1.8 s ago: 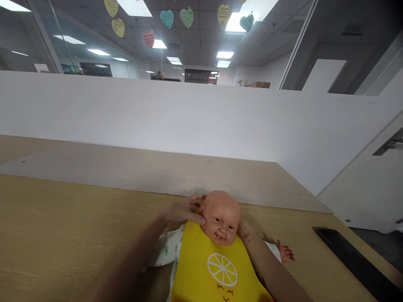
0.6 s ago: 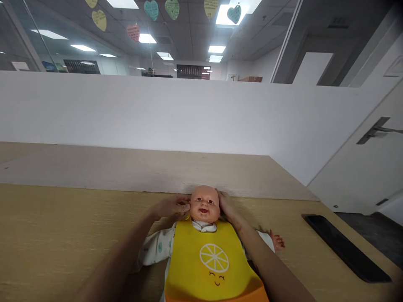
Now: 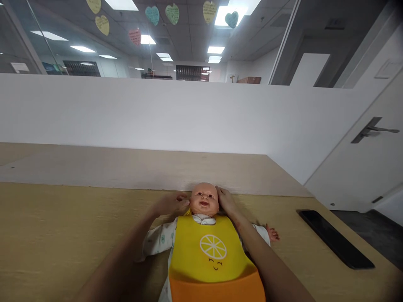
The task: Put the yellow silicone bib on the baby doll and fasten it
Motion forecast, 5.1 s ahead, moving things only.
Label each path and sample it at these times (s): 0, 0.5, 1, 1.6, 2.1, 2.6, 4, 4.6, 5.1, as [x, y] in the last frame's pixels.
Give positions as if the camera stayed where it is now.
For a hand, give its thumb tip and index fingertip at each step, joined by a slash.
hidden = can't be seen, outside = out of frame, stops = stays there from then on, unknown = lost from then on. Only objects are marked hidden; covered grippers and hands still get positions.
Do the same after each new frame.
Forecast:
baby doll in white pajamas: [211, 260] [211, 260] [211, 260] [211, 260] [204, 258] [206, 270] hidden hidden hidden
yellow silicone bib with orange pocket: [213, 258] [213, 258] [207, 261] [204, 261] [203, 255] [205, 266] hidden hidden hidden
left hand: [191, 204]/[191, 203] [177, 256]/[177, 238] [166, 268]/[168, 247] [164, 268]/[165, 255] unknown
right hand: [216, 186]/[213, 196] [248, 239]/[244, 239] [252, 264]/[247, 245] [256, 272]/[248, 264] [236, 248]/[226, 244] [237, 269]/[232, 254] unknown

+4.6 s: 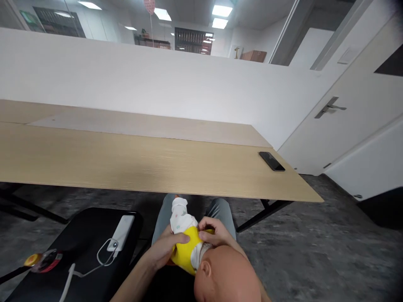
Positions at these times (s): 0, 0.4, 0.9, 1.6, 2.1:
right hand: [199, 237]/[202, 233] [197, 240]/[200, 237] [199, 227]/[202, 233] [204, 218]/[203, 223] [205, 216]/[201, 219]

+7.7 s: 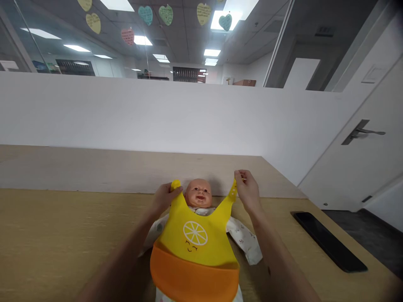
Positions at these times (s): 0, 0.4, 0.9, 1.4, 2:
yellow silicone bib with orange pocket: [195, 247] [196, 248] [196, 245] [200, 238] [202, 240]
right hand: [237, 172]/[236, 174] [218, 200]/[229, 214] [224, 206]/[221, 200] [223, 204]/[219, 202] [216, 203]/[208, 200]

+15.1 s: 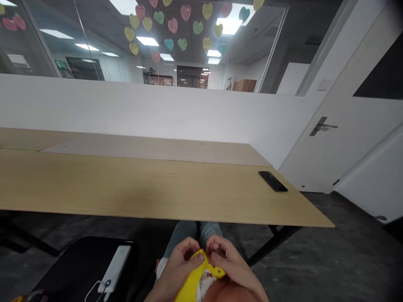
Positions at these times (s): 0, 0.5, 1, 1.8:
yellow silicone bib with orange pocket: [192, 282] [181, 297] [176, 301] [177, 297]
left hand: [204, 256]/[197, 257] [203, 247]/[195, 260] [203, 262]/[198, 264] [198, 266]/[202, 262]
right hand: [208, 255]/[208, 255] [194, 263]/[202, 261] [199, 258]/[202, 264] [207, 248]/[209, 256]

